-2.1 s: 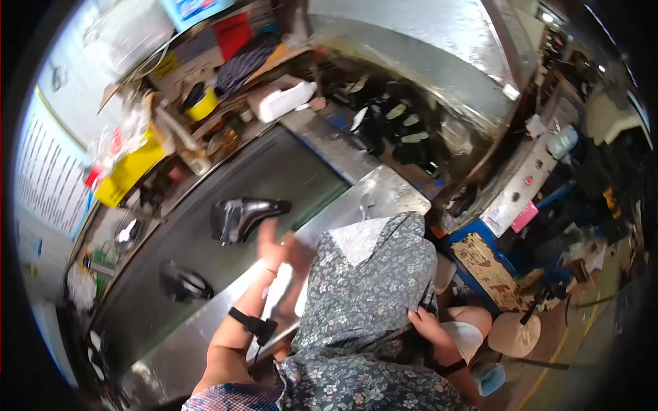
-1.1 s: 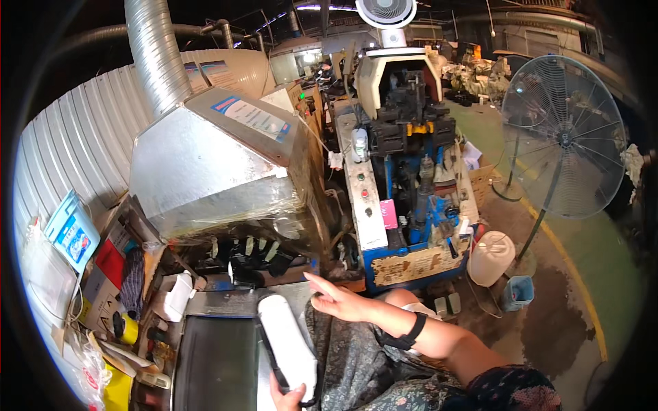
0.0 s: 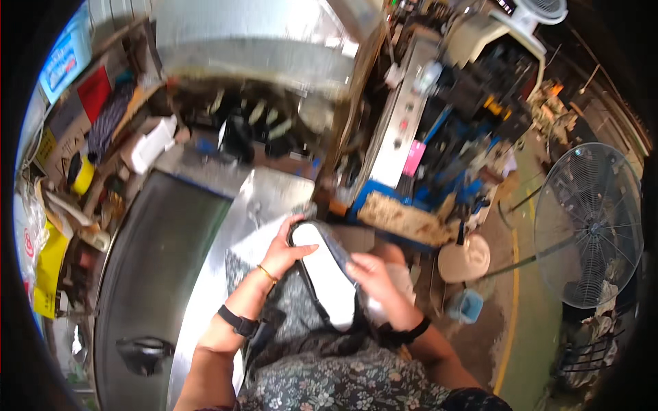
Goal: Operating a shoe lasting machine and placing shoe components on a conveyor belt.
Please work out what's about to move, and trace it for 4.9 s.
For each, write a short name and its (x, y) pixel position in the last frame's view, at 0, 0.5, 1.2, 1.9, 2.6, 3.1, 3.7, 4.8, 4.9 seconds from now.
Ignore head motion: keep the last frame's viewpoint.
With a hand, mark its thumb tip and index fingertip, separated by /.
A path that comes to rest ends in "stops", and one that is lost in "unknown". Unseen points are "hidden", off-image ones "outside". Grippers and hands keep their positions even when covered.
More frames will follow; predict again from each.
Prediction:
black ankle boot on last: (324, 275) (321, 288) (308, 277) (325, 286) (286, 291) (191, 191) (200, 134) (193, 138) (193, 138)
black ankle boot on last: (236, 139) (236, 139) (236, 139) (236, 139) (236, 139) (236, 139) (236, 139) (218, 133) (213, 136)
left hand: (316, 249)/(307, 219) (317, 263)/(304, 239) (295, 268)/(287, 254) (320, 240)/(323, 233) (258, 217)/(274, 240) (174, 181)/(165, 172) (195, 149)/(189, 135) (222, 154)/(207, 135) (216, 159)/(201, 139)
right hand: (346, 268)/(341, 262) (323, 266)/(331, 256) (313, 278)/(331, 258) (327, 232)/(312, 233) (272, 290)/(270, 250) (372, 285)/(367, 283) (265, 213)/(267, 194) stops

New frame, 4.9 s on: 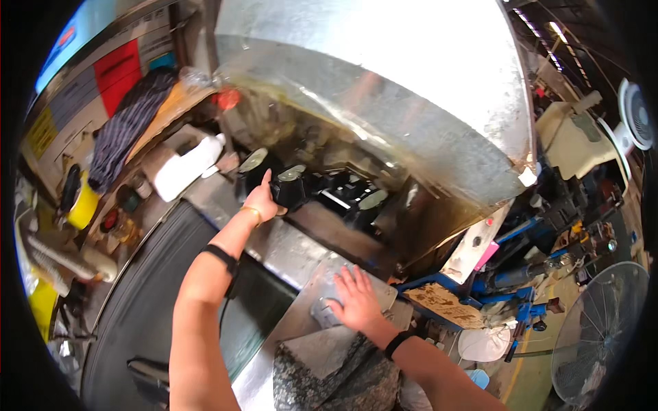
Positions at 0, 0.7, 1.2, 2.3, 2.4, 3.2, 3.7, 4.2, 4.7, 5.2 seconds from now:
black ankle boot on last: (150, 378) (171, 375) outside outside outside (400, 403) (390, 402) (392, 408) outside outside
left hand: (283, 208)/(266, 173) (183, 363)/(166, 371) outside/(246, 392) (400, 389)/(397, 359) (403, 383)/(407, 356) (400, 377)/(395, 349) (374, 390)/(359, 370) (395, 362)/(398, 350) (394, 366)/(399, 354) (349, 357)/(352, 349)
right hand: (331, 301)/(340, 277) (348, 317)/(347, 302) (396, 383)/(398, 358) (408, 386)/(415, 365) (404, 399)/(415, 379) (398, 384)/(401, 370) (383, 393)/(396, 370) (410, 374)/(399, 356) (403, 370)/(392, 359) outside/(370, 391)

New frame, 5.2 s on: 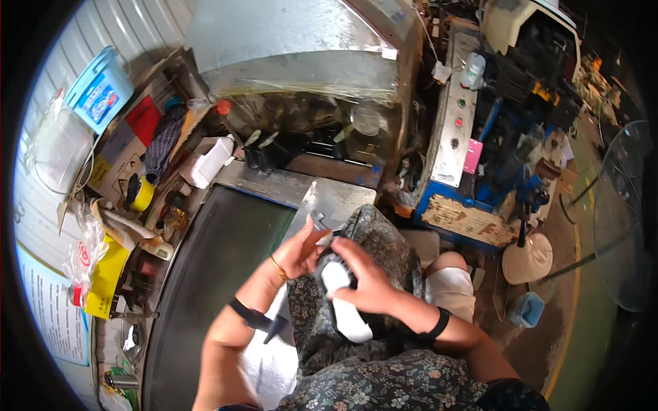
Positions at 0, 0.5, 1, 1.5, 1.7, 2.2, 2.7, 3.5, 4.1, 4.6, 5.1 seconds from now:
black ankle boot on last: (341, 293) (273, 218) (299, 151) stops
floral cloth: (370, 257) (370, 257) (370, 257) (370, 257) (370, 257) (372, 263) (431, 246) (354, 338) (356, 261) (384, 277) (367, 298)
left hand: (321, 230)/(337, 238) (254, 201)/(248, 187) (297, 158)/(286, 145) (381, 300)/(379, 282) (380, 298)/(378, 276) (374, 291)/(370, 270) (360, 261)/(356, 244) (359, 256)/(355, 240) (375, 203)/(366, 179) (384, 259)/(378, 240) (236, 328)/(220, 320)
right hand: (335, 292)/(334, 249) (360, 276)/(357, 271) (349, 284)/(348, 278) (353, 294)/(352, 285) (357, 297)/(354, 287) (401, 258)/(399, 263) (484, 251)/(473, 243) (390, 302)/(383, 299) (435, 306)/(407, 277) (464, 254)/(463, 249) (444, 256)/(440, 244)

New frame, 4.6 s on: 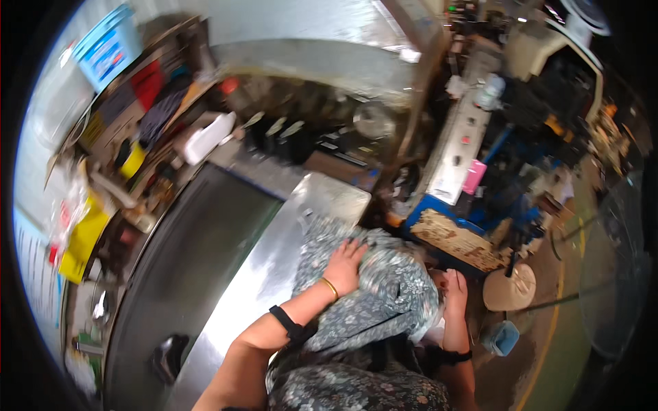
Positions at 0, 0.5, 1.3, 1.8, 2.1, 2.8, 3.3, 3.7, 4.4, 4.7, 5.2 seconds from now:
black ankle boot on last: (170, 358) (170, 358) (192, 310) (364, 315) (371, 315) (361, 297) (364, 295) (365, 292) (355, 293) (361, 298) (363, 293)
floral cloth: (365, 288) (346, 305) (394, 254) stops
left hand: (367, 267)/(364, 245) (204, 312)/(190, 302) (188, 321)/(176, 305) (345, 240)/(356, 238) (360, 241)/(373, 249) (360, 268)/(355, 245) (362, 271)/(361, 241) (339, 298)/(337, 272) (327, 272)/(330, 256) (352, 236)/(364, 239) (367, 252)/(375, 244)
right hand: (450, 275)/(449, 269) (428, 273)/(426, 259) (427, 237)/(425, 229) (358, 280)/(358, 261) (366, 288)/(369, 265) (386, 277)/(365, 293) (374, 300)/(380, 279) (374, 292)/(375, 277) (360, 300)/(376, 276) (388, 268)/(381, 263) (384, 249)/(369, 243)

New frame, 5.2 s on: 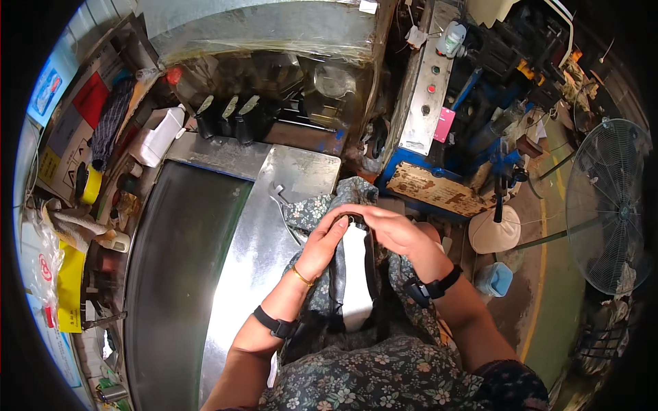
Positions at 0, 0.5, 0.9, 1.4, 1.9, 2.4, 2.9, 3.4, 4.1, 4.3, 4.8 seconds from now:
black ankle boot on last: (354, 270) (289, 275) (262, 165) (269, 124) (275, 124) stops
left hand: (346, 222)/(353, 211) (284, 223)/(297, 241) (239, 152)/(231, 130) (259, 137)/(237, 123) (366, 286)/(371, 277) (365, 282)/(370, 275) (358, 292)/(365, 284) (362, 286)/(369, 277) (358, 281)/(361, 274) stops
right hand: (364, 216)/(346, 212) (302, 328)/(276, 296) (404, 254)/(400, 249) (402, 266)/(401, 263) (389, 268)/(390, 265) (349, 303)/(340, 264) (330, 304)/(320, 279) (400, 259)/(399, 228) (478, 197)/(476, 206) (479, 198)/(478, 207) (485, 201)/(489, 203)

